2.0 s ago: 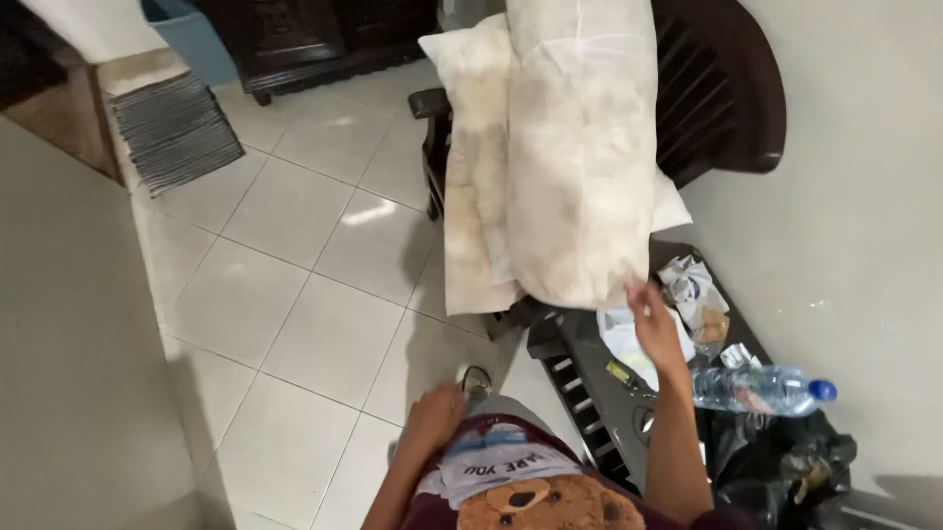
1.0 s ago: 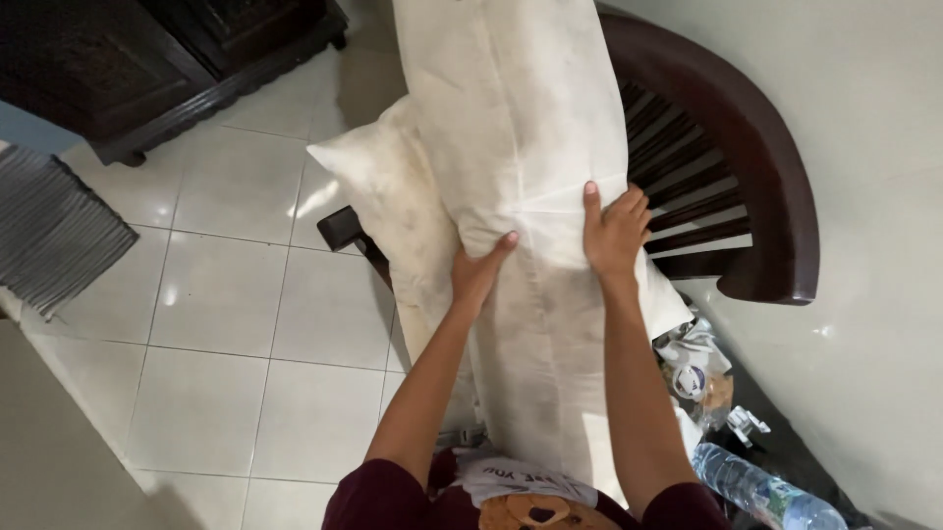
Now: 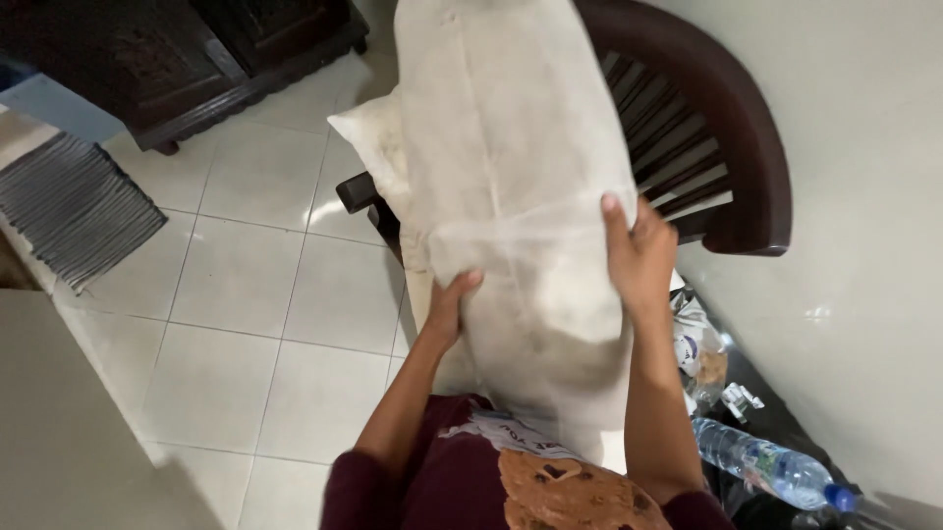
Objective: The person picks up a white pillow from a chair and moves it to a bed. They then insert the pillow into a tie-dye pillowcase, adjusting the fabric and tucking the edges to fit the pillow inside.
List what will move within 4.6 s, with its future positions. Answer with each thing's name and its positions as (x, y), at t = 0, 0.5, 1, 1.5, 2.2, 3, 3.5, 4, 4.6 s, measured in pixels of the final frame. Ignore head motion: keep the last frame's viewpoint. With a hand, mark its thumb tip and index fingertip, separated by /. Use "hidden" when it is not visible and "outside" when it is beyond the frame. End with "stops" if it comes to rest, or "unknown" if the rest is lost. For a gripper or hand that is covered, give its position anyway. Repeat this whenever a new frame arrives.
long white bolster pillow: (523, 228) (480, 288) (418, 459) outside outside outside outside outside outside
left hand: (479, 269)/(466, 255) (407, 349)/(435, 338) outside/(407, 499) outside outside outside unknown
right hand: (605, 200)/(612, 227) (586, 266)/(589, 289) (479, 413)/(493, 374) outside outside outside outside outside outside

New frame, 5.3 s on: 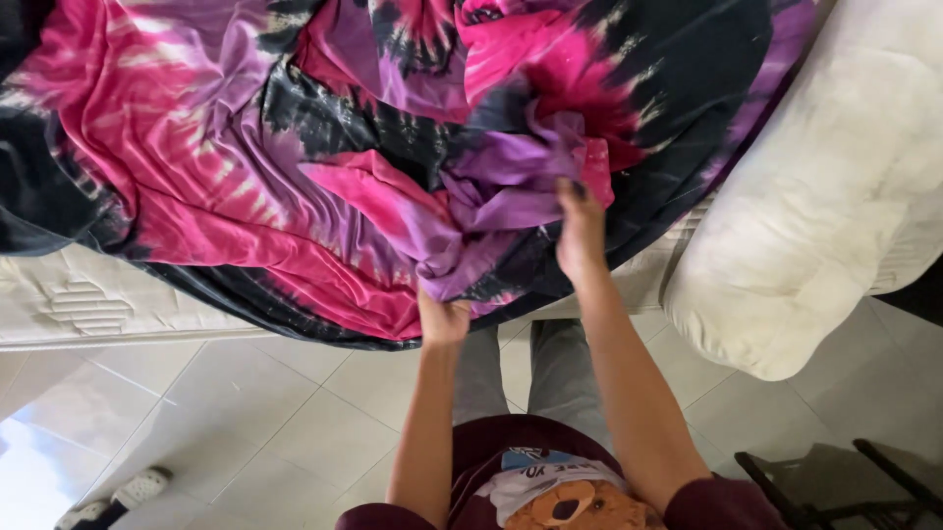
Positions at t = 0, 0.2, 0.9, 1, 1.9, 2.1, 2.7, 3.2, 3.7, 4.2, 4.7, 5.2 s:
purple and pink tie-dye pillowcase: (464, 206) (529, 213) (413, 224) (383, 217) (370, 219) stops
pink and black tie-dye cover: (592, 169) (592, 169) (592, 169) (592, 169) (553, 254) (532, 271) (633, 346) (646, 385) (606, 300) (580, 291) (657, 238) (549, 227)
left hand: (426, 265)/(440, 248) (425, 269)/(429, 246) (394, 266)/(385, 258) (368, 245)/(357, 231) (543, 265)/(534, 233) (512, 265)/(519, 245) (531, 295)/(552, 282) (498, 289)/(508, 278) (454, 163)/(464, 168) (479, 257)/(483, 251) (514, 220)/(533, 215) (478, 269)/(476, 273)
right hand: (557, 187)/(561, 180) (684, 240)/(675, 208) (584, 309)/(570, 299) (586, 292)/(580, 281) (542, 338)/(553, 337) (588, 336)/(607, 313) (752, 377)/(750, 354) (770, 424)/(776, 410) (731, 404)/(762, 390) (727, 367)/(714, 350) (787, 362)/(796, 356) (659, 302)/(669, 282)

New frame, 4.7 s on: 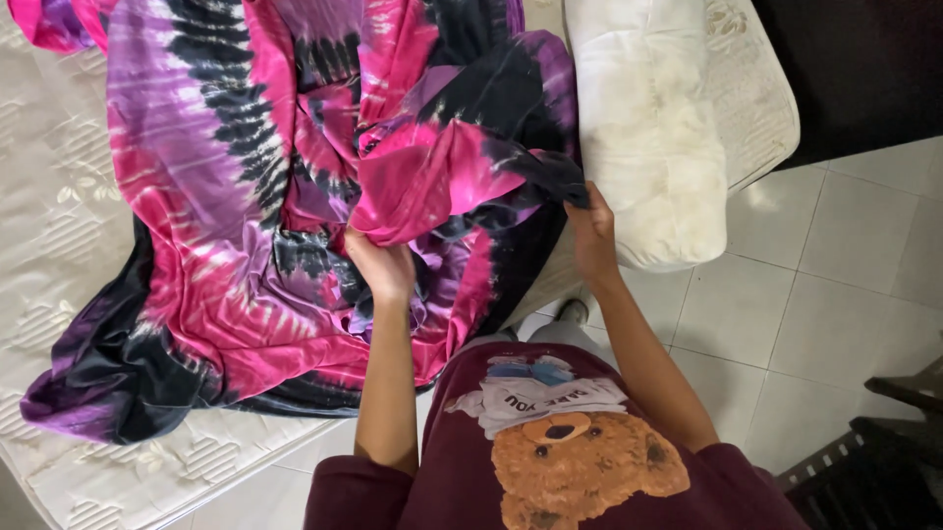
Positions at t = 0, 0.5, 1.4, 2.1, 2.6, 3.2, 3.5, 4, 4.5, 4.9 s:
pink and black tie-dye cover: (449, 177) (455, 224) (445, 242) (445, 242) (445, 242) hidden hidden hidden hidden hidden
left hand: (365, 207)/(370, 198) (423, 273)/(426, 278) (485, 302)/(486, 289) (489, 330)/(487, 331) (489, 336)/(484, 341) (646, 338)/(640, 341) (763, 353)/(751, 357) (934, 402)/(917, 388) outside outside
right hand: (565, 199)/(562, 192) (550, 228)/(550, 212) (630, 335)/(624, 324) (689, 430)/(676, 420) (668, 438)/(665, 424) (813, 524)/(813, 508) outside outside outside outside

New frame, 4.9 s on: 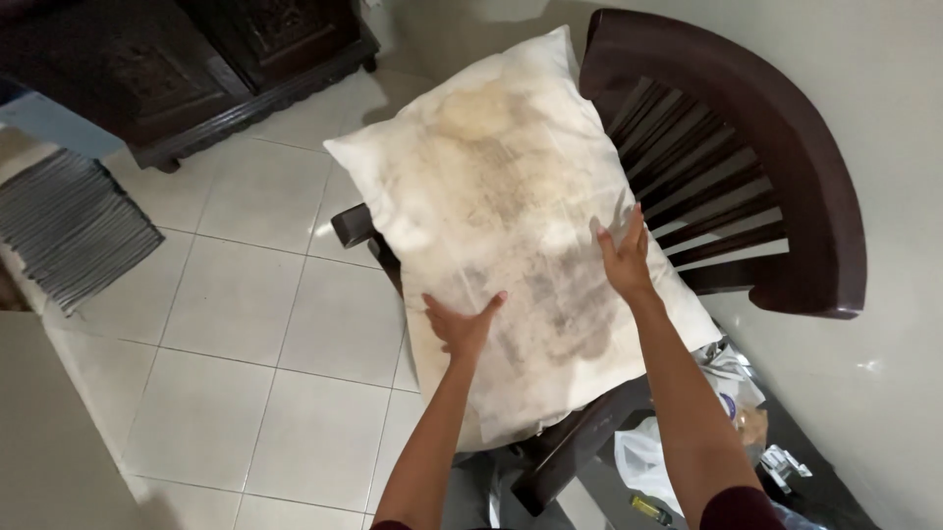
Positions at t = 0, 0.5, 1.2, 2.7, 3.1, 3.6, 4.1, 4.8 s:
stained white rectangular pillow: (516, 243) (516, 220) (517, 273) (481, 429) (429, 465) outside outside outside
left hand: (502, 294)/(428, 297) (495, 266)/(441, 270) (460, 294)/(436, 297) (376, 472)/(385, 474) outside outside outside outside
right hand: (596, 229)/(635, 207) (576, 189)/(621, 164) (576, 230)/(601, 240) (582, 397)/(600, 412) (532, 407)/(552, 407) (438, 503)/(462, 490) outside outside/(360, 527)

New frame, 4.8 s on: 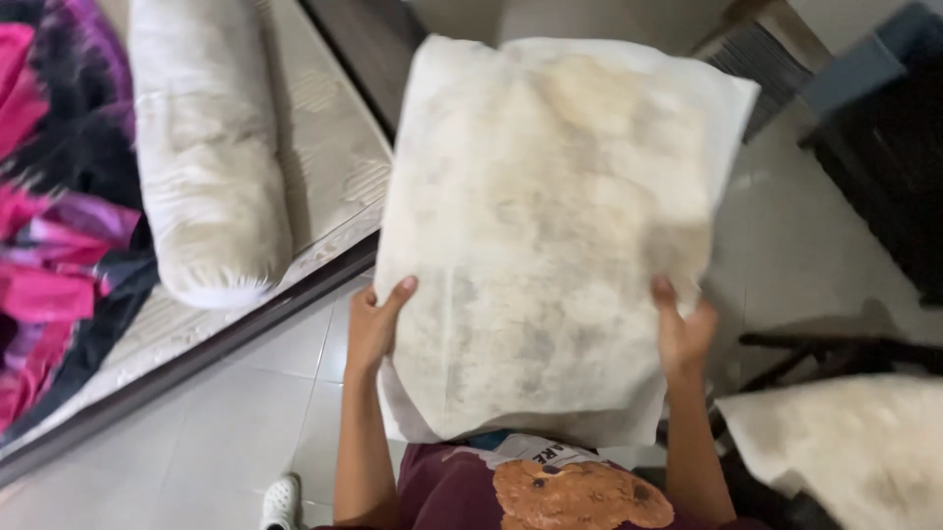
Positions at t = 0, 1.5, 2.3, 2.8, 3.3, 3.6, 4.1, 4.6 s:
stained white rectangular pillow: (548, 243) (45, 278) outside outside outside outside (39, 273) (39, 273)
left hand: (420, 277)/(409, 301) (52, 369)/(36, 401) outside outside outside outside outside outside
right hand: (658, 274)/(658, 284) (142, 192)/(171, 191) (7, 177)/(47, 173) outside outside outside outside outside

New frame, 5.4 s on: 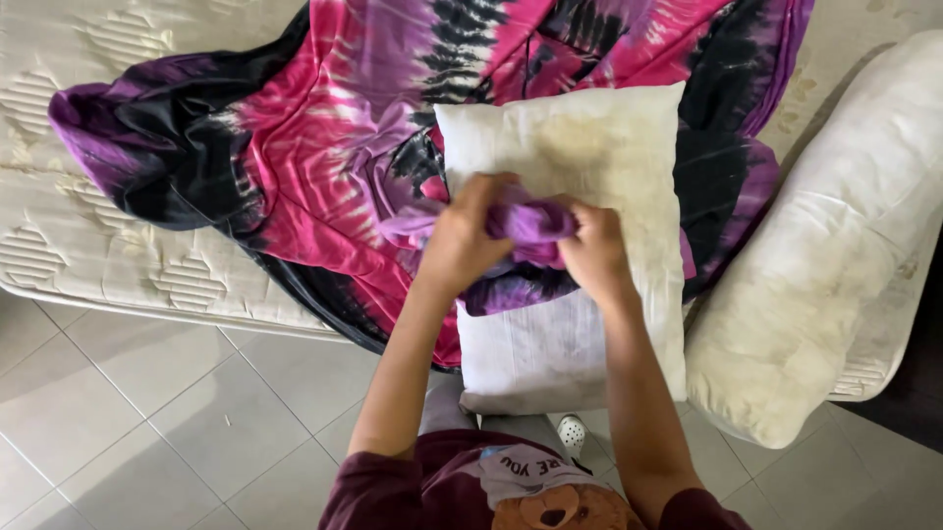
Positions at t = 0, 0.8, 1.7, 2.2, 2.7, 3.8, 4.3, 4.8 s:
stained white rectangular pillow: (572, 250) (572, 250) (572, 250) (580, 242) (581, 248) (573, 264) (550, 285) (509, 284)
purple and pink tie-dye pillowcase: (494, 243) (437, 232) (427, 219) (417, 213) (401, 200) (398, 117) (415, 93) (430, 149)
left hand: (515, 241)/(514, 176) (334, 272)/(339, 246) (522, 224)/(536, 191) (534, 231)/(520, 232) (496, 154)/(486, 179) (441, 81)/(421, 77) (411, 55)/(429, 31) (578, 183)/(580, 161)
right hand: (544, 219)/(537, 217) (612, 223)/(597, 229) (601, 201)/(667, 179) (617, 193)/(615, 180) (627, 231)/(627, 214) (639, 298)/(639, 284) (608, 366)/(602, 357) (523, 303)/(519, 293)

